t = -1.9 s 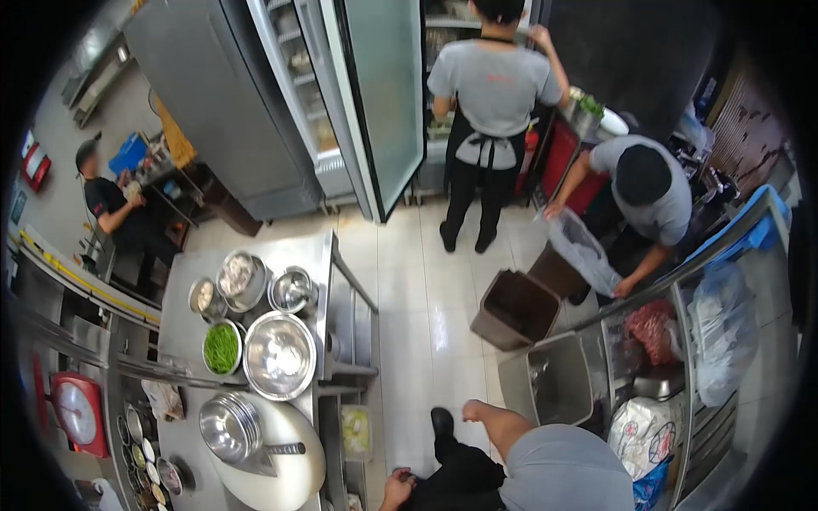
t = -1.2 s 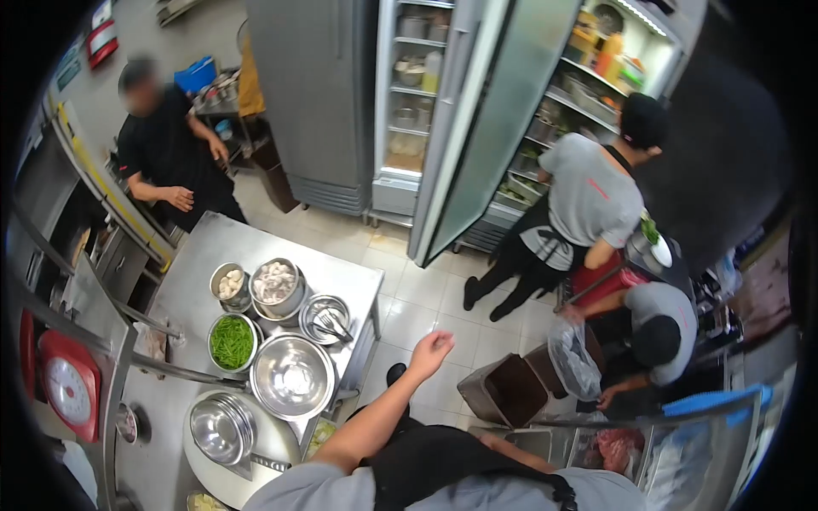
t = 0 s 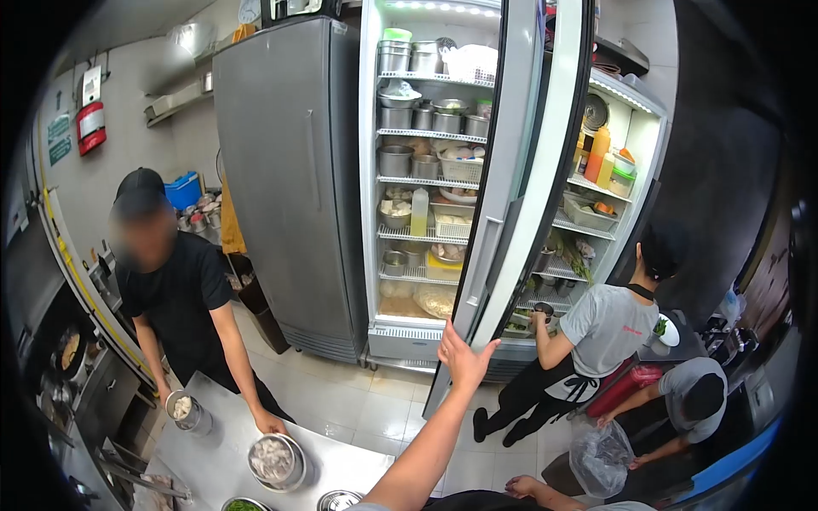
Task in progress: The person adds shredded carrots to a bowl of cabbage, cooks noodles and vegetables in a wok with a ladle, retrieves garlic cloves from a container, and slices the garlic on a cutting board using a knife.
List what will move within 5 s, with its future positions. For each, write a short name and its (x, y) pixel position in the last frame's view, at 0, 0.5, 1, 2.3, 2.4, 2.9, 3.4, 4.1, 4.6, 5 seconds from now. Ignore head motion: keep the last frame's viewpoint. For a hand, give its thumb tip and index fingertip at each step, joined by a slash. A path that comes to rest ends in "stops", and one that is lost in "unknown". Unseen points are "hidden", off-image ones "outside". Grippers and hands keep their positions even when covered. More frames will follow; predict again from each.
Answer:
glass fridge door with grey frame: (492, 204) (533, 216) (590, 259) stops
glass fridge door with white frame: (543, 192) (543, 192) (543, 192) (543, 192) (543, 192) (543, 192) (543, 192) (543, 192) (615, 273) (631, 252)
left hand: (498, 341)/(447, 321) (501, 353)/(470, 326) (400, 318)/(385, 304) (368, 388)/(359, 390) (370, 393)/(360, 392) (347, 454)/(338, 453) outside outside (360, 465)/(358, 468) (559, 425)/(559, 419)
right hand: (504, 488)/(504, 488) (416, 429)/(419, 425) (382, 228)/(384, 227) (393, 342)/(392, 335) (415, 383)/(414, 383) (384, 380)/(380, 384) (332, 445)/(332, 442) (442, 445)/(441, 444) (518, 401)/(534, 390) (575, 379)/(591, 378)

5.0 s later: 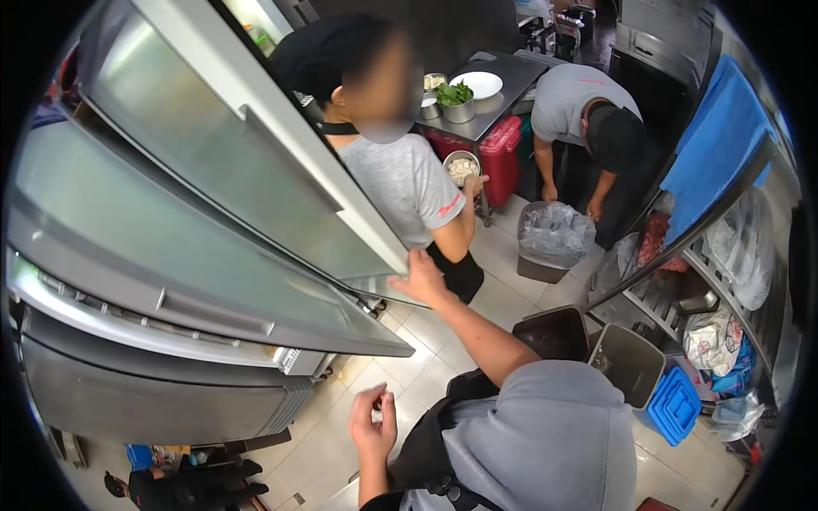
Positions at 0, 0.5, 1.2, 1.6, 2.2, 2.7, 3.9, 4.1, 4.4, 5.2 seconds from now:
glass fridge door with white frame: (243, 160) (220, 170) (136, 229) (150, 222) (234, 264) (316, 318) (281, 357) (298, 398) (332, 461) hidden
left hand: (386, 395)/(381, 389) (374, 274)/(321, 272) (348, 312)/(335, 316) (338, 325)/(320, 320) (325, 317)/(310, 316) (328, 318)/(296, 313) (295, 304)/(292, 297) (264, 378)/(259, 369) (351, 498)/(335, 476) outside
right hand: (393, 279)/(411, 254) (399, 307)/(401, 291) (419, 329)/(413, 333) (425, 336)/(425, 333) (423, 353)/(431, 350) (555, 375)/(559, 386) (640, 410)/(637, 415) (634, 398)/(629, 401) (649, 374)/(637, 370) outside

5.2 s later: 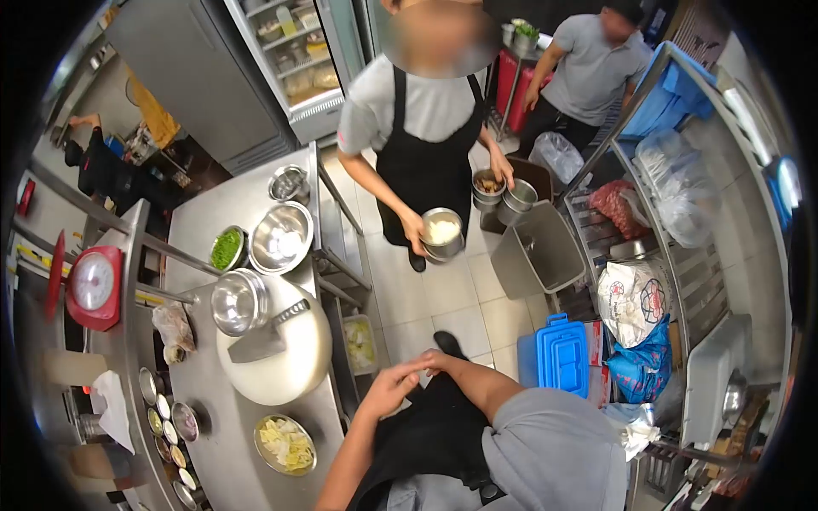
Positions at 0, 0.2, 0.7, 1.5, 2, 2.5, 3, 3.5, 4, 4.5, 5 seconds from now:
glass fridge door with grey frame: (343, 38) (343, 38) (343, 38) outside outside outside stops
left hand: (418, 376)/(430, 363) (391, 404)/(398, 386) (362, 343)/(364, 321) (339, 43)/(317, 43) (354, 29)/(335, 29) (338, 21)/(339, 24) outside outside stops
right hand: (413, 356)/(418, 366) (390, 339)/(396, 351) (389, 297)/(395, 305) (395, 148)/(397, 155) (353, 75)/(353, 67) (387, 89)/(393, 86) (359, 74)/(368, 77) outside outside stops

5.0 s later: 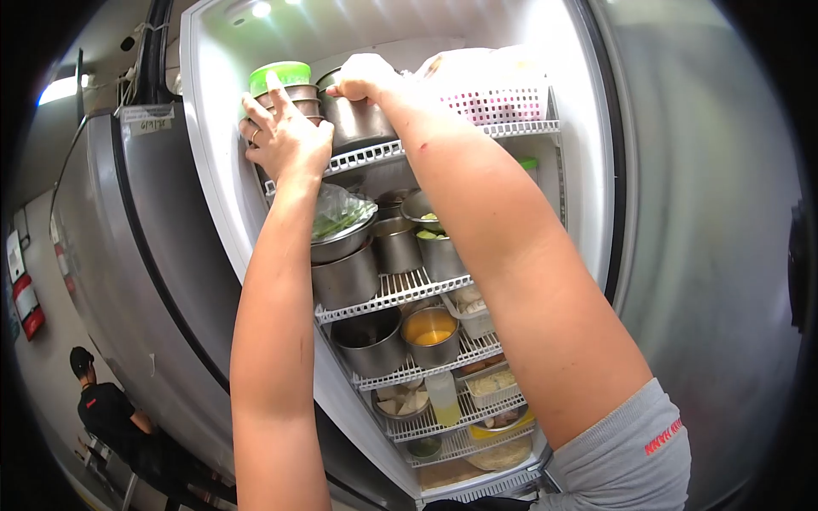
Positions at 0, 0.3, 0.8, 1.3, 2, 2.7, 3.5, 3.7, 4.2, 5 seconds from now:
large steel pot of chopped vegetables: (358, 118) (354, 104) (352, 67) (357, 47) (353, 42) outside hidden hidden hidden hidden
small steel container of shredded carrots: (345, 80) (341, 60) (342, 24) (345, 4) outside outside hidden hidden hidden hidden
left hand: (316, 124)/(270, 78) (319, 125)/(271, 77) (321, 123)/(270, 79) (321, 125)/(266, 84) (307, 105)/(262, 91) outside unknown
right hand: (323, 93)/(349, 90) (325, 70)/(344, 74) (342, 34)/(342, 36) (359, 20)/(371, 20) outside/(375, 1) outside outside unknown

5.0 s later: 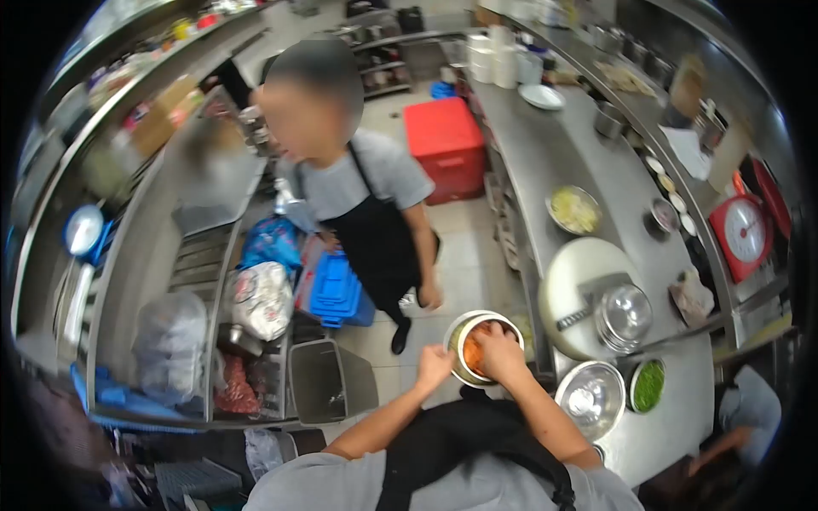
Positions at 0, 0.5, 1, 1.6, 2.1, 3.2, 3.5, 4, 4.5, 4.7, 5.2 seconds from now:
large steel pot of chopped vegetables: (481, 350) (505, 230) (534, 167) (541, 155) (544, 158) stops
small steel container of shredded carrots: (488, 347) (520, 221) (544, 154) (549, 141) (552, 146) stops
handful of shredded carrots: hidden hidden (548, 188) (588, 198) (570, 243) (667, 261) stops
steel bowl of cabbage: (574, 211) (574, 211) (574, 211) (574, 211) (572, 218) (668, 261) stops
left hand: (451, 348)/(448, 358) (484, 228)/(483, 237) (518, 158)/(516, 165) (528, 143)/(524, 147) (530, 148)/(526, 154) (602, 227)/(600, 235) (544, 243)/(527, 248) (482, 371)/(483, 369) (466, 378)/(468, 390) (545, 356)/(544, 360) (637, 315)/(643, 312)
right hand: (479, 358)/(473, 335) (521, 221)/(517, 218) (549, 153)/(549, 144) (577, 141)/(582, 139) (584, 197)/(587, 193) (487, 312)/(488, 321) (429, 378)/(424, 376) (422, 406)/(417, 403) (409, 384)/(405, 381) (435, 377)/(424, 376) (624, 327)/(606, 357)

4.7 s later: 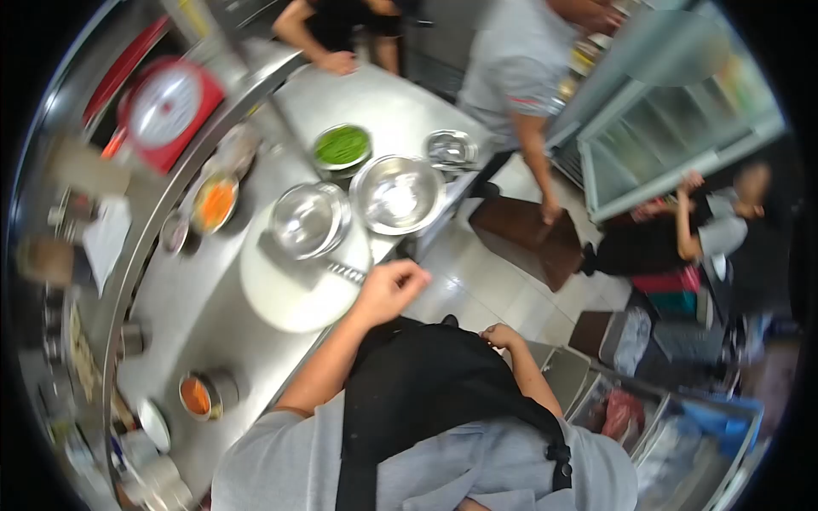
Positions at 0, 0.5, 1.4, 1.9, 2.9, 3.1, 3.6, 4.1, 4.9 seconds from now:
glass fridge door with grey frame: (613, 70) (613, 70) (613, 70) (613, 70) (632, 54) (610, 39) (597, 3) (597, 3) hidden
stack of small steel bowls: (311, 221) (315, 220) (396, 187) stops
left hand: (423, 279)/(422, 276) (296, 208)/(286, 202) (375, 186)/(358, 176) (407, 240)/(405, 237) (428, 158)/(434, 165) (452, 152)/(458, 158) (493, 112)/(496, 122) (482, 87)/(467, 98) (372, 31)/(370, 41)
right hand: (478, 334)/(483, 341) (324, 216)/(354, 212) (424, 178)/(440, 190) (465, 253)/(475, 262) (590, 73)/(620, 98) (583, 96)/(585, 112) (538, 175)/(542, 187) (517, 55)/(515, 53) (492, 66)/(493, 70)

